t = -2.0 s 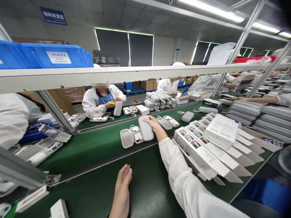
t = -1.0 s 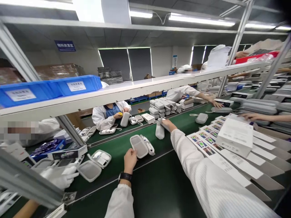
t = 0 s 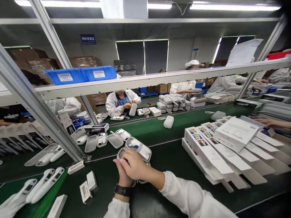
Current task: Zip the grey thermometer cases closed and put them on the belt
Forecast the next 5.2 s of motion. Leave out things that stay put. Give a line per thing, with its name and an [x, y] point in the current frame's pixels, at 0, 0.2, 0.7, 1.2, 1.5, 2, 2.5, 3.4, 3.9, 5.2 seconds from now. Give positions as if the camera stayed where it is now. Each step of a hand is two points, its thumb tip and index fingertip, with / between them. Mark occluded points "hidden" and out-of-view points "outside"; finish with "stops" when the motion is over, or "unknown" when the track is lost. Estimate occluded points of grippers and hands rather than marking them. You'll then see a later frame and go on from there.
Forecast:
grey thermometer case: [135, 151] [132, 159] [141, 155] [114, 156] [111, 156] [111, 157] [110, 159] [133, 158] [131, 149] [190, 114]
left hand: [115, 159]/[128, 155] [113, 156]/[127, 150] [137, 157]/[132, 148] [99, 155]/[110, 148] [95, 159]/[105, 151] [93, 163]/[107, 151] [90, 163]/[103, 153] [141, 166]/[133, 150] [138, 153]/[130, 143] [127, 161]/[124, 164]
right hand: [122, 161]/[123, 163] [132, 154]/[132, 142] [139, 147]/[136, 137] [129, 159]/[129, 160] [124, 162]/[127, 166] [124, 164]/[124, 166] [125, 164]/[126, 171] [137, 149]/[144, 153] [138, 150]/[139, 147] [163, 112]/[165, 112]

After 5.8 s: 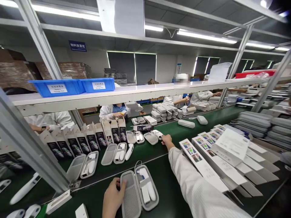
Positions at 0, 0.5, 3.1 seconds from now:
grey thermometer case: [154, 137] [140, 159] [134, 188]
grey thermometer case: [115, 153] [115, 153] outside
left hand: [124, 178]/[122, 182] [139, 169]/[140, 165] outside
right hand: [160, 134]/[161, 135] [154, 153]/[152, 150] [153, 131]/[155, 134]

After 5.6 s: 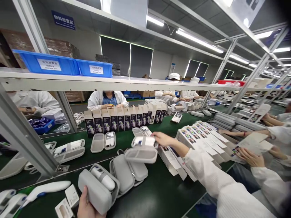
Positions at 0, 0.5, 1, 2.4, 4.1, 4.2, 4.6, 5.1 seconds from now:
grey thermometer case: [98, 188] [99, 190] [100, 192] [110, 164] hidden [170, 126] stops
grey thermometer case: [142, 150] [144, 160] stops
grey thermometer case: [104, 142] [104, 142] [104, 142] [104, 142] [104, 142] [152, 118] [154, 113] [137, 165]
right hand: [156, 138]/[152, 138] [149, 132]/[148, 130] [148, 132]/[153, 131] [132, 175]/[128, 178] unknown

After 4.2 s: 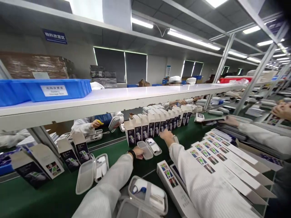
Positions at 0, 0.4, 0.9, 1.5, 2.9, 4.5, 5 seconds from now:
grey thermometer case: [149, 148] [150, 158] hidden hidden hidden [105, 177] outside
grey thermometer case: [93, 172] [93, 172] [93, 172] [93, 172] [93, 172] [93, 172] outside
left hand: [148, 148]/[146, 149] [135, 151]/[137, 143] outside outside outside [106, 167]/[100, 165] outside/[120, 210]
right hand: [159, 131]/[162, 131] [157, 144]/[155, 142] outside outside outside unknown

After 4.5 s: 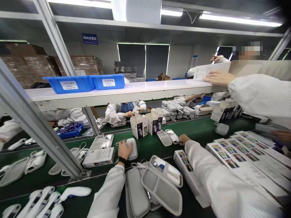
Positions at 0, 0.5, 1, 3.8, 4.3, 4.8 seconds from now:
grey thermometer case: [131, 148] [181, 136] stops
grey thermometer case: [168, 137] [160, 165] outside [159, 130] stops
grey thermometer case: [102, 143] [102, 143] [102, 143] [102, 143] [135, 146] [135, 142]
left hand: [131, 143]/[126, 141] [144, 169]/[145, 167] [130, 217]/[134, 183] [134, 131]/[131, 129] [133, 143]/[128, 142] [133, 138]/[132, 142]

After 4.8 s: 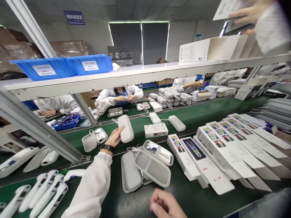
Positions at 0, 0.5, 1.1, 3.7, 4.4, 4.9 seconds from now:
grey thermometer case: [126, 128] [107, 185] [113, 193] [172, 132] stops
grey thermometer case: [95, 139] [95, 139] [95, 139] [115, 130] [125, 185] [137, 200]
left hand: [127, 125]/[128, 129] [100, 179]/[109, 168] [110, 177]/[116, 165] [115, 129]/[115, 131] [107, 188]/[118, 175] [124, 191]/[138, 183]
right hand: [151, 203]/[153, 210] [123, 194]/[122, 195] [140, 187]/[147, 200] unknown

